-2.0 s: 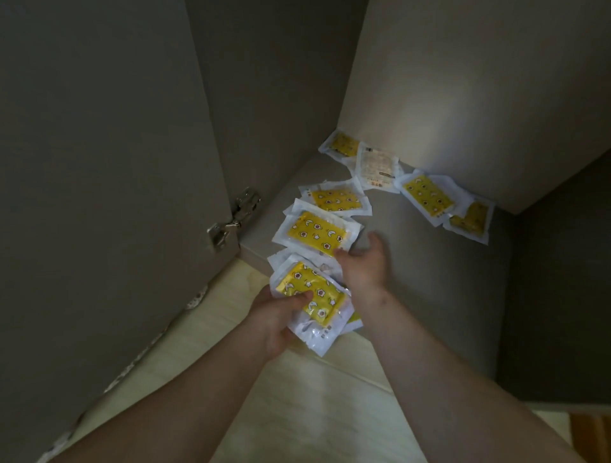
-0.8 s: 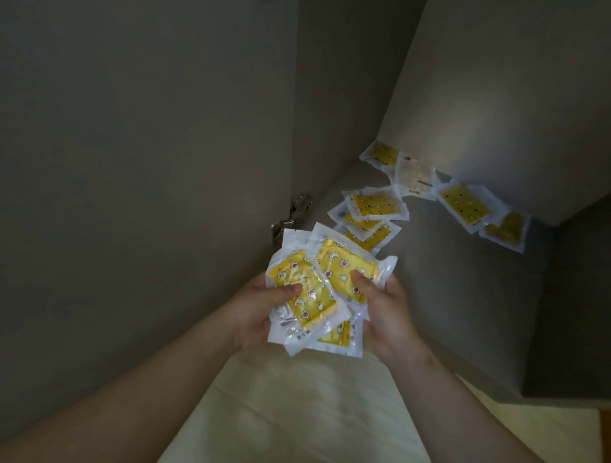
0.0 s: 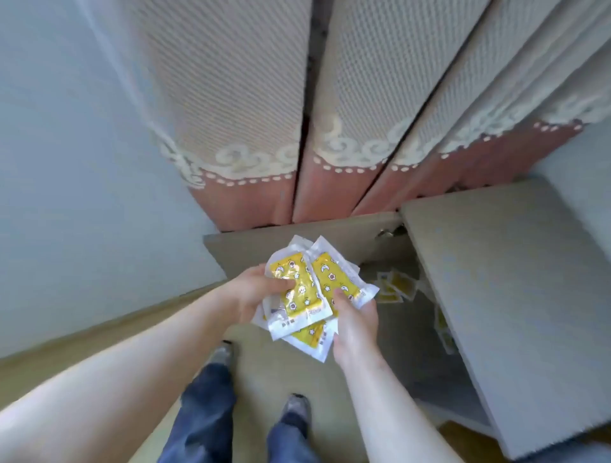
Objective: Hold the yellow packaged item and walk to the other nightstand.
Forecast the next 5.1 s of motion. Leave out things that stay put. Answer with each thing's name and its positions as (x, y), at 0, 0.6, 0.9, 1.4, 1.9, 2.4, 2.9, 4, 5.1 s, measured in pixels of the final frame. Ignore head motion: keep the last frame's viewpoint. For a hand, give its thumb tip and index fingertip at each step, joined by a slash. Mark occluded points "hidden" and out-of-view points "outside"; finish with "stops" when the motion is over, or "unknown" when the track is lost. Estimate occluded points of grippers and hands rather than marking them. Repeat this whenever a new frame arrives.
bunch of yellow and white packets: (310, 294) outside hidden hidden hidden hidden hidden hidden hidden
left hand: (298, 286)/(300, 280) outside unknown
right hand: (337, 290)/(342, 282) outside unknown

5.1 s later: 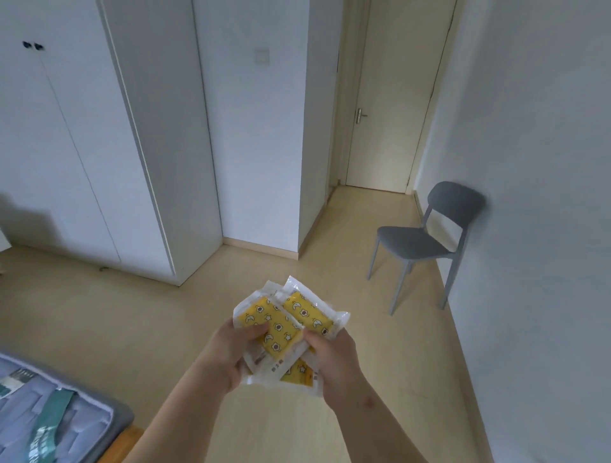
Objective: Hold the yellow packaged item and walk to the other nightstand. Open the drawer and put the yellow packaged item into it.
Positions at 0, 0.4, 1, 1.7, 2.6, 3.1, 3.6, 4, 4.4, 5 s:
bunch of yellow and white packets: (284, 333) (273, 230) (195, 174) (59, 171) outside outside outside outside outside outside
left hand: (268, 338)/(269, 329) (266, 230)/(263, 227) (190, 176)/(187, 175) (57, 170)/(40, 164) outside outside outside outside outside outside
right hand: (300, 341)/(303, 324) (285, 228)/(285, 224) (209, 163)/(209, 161) (71, 163)/(66, 164) outside outside outside outside outside outside

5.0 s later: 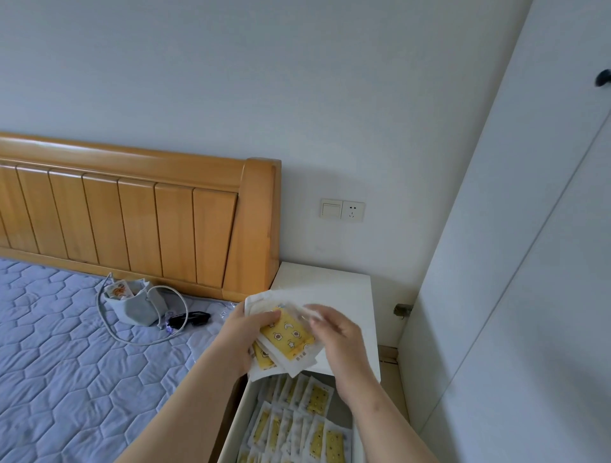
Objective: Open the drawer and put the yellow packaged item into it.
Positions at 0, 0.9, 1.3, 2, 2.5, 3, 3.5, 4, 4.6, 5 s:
bunch of yellow and white packets: (284, 336) (293, 356) (284, 372) (311, 424) (316, 405) (321, 394) (319, 394) (311, 392) (306, 391) (312, 394)
left hand: (281, 315)/(273, 305) (272, 319)/(282, 311) (266, 338)/(275, 329) (293, 399)/(291, 391) (301, 392)/(290, 381) (314, 379)/(309, 371) (321, 395)/(318, 377) (309, 391)/(309, 372) (303, 393)/(302, 370) (314, 401)/(312, 379)
right hand: (313, 308)/(304, 306) (296, 353)/(315, 339) (293, 370)/(306, 363) (319, 440)/(327, 425) (330, 403)/(349, 393) (337, 395)/(348, 389) (318, 398)/(332, 382) (317, 392)/(325, 377) (312, 393)/(324, 379) (328, 399)/(332, 382)

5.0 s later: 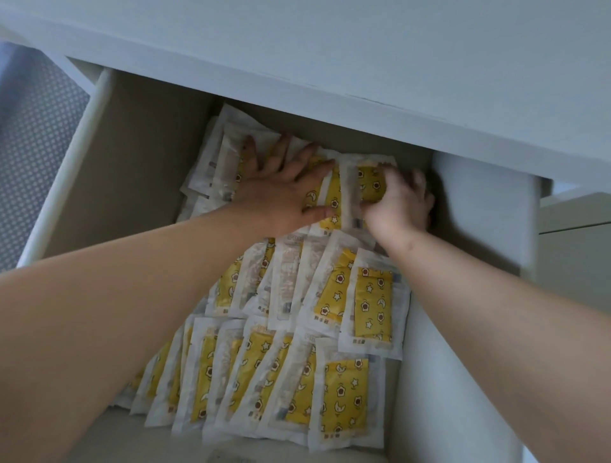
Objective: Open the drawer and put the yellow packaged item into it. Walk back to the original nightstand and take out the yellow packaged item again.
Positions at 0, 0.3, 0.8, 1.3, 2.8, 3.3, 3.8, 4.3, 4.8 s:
bunch of yellow and white packets: (332, 189) (318, 185) (327, 186) hidden hidden hidden hidden hidden hidden
left hand: (334, 202)/(332, 150) (313, 187)/(311, 139) (310, 209)/(303, 142) unknown
right hand: (369, 197)/(384, 158) (343, 193)/(357, 161) (343, 206)/(388, 177) unknown

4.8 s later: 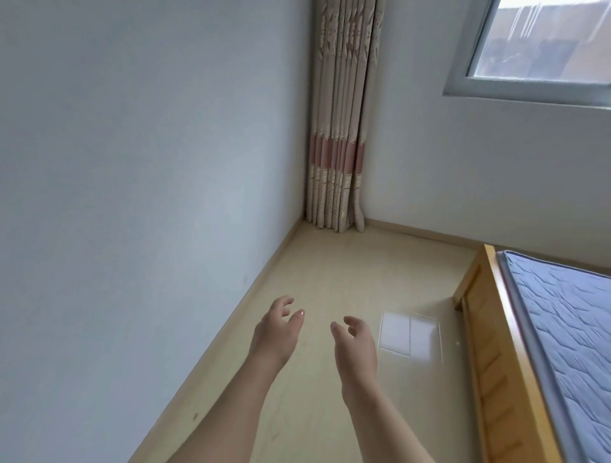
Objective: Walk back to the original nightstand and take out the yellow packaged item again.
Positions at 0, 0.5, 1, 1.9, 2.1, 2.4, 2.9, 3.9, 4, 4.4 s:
left hand: (295, 310)/(289, 297) (358, 204)/(354, 201) (404, 166)/(403, 165) (489, 143)/(490, 144) (515, 148)/(518, 150) (566, 148)/(570, 150) outside outside outside outside
right hand: (332, 328)/(338, 319) (375, 219)/(380, 220) (419, 179)/(422, 181) (494, 154)/(497, 156) (517, 159)/(520, 162) (566, 160)/(570, 164) outside outside outside outside

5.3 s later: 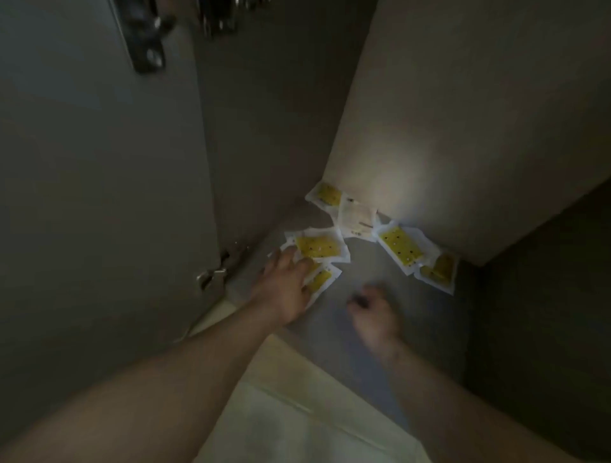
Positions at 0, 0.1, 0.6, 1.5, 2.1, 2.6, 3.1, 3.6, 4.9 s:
stack of yellow and white packets: (402, 246) (402, 246) (397, 244) (345, 304) (341, 335) (311, 348) (299, 367) (270, 379) (257, 385)
small pile of yellow and white packets: (315, 250) (314, 251) (315, 251) (306, 262) (316, 275) (294, 268) (294, 268) (294, 268) (281, 259)
yellow and white packet: hidden hidden hidden (380, 252) (363, 284) (336, 288) (313, 298) (307, 305) (307, 305)
left hand: (310, 283)/(312, 253) (313, 286)/(313, 248) (315, 291)/(311, 253) (304, 309)/(311, 290) (298, 314)/(296, 299) (303, 308)/(277, 303) (302, 340)/(309, 322) (274, 352)/(279, 341) (243, 339)/(248, 352)
right hand: (348, 302)/(355, 294) (349, 296)/(355, 290) (389, 258)/(410, 241) (361, 271)/(382, 252) (343, 317)/(373, 290) (314, 322)/(328, 294) (310, 337)/(293, 318) (294, 340)/(313, 302) (266, 321)/(272, 264)

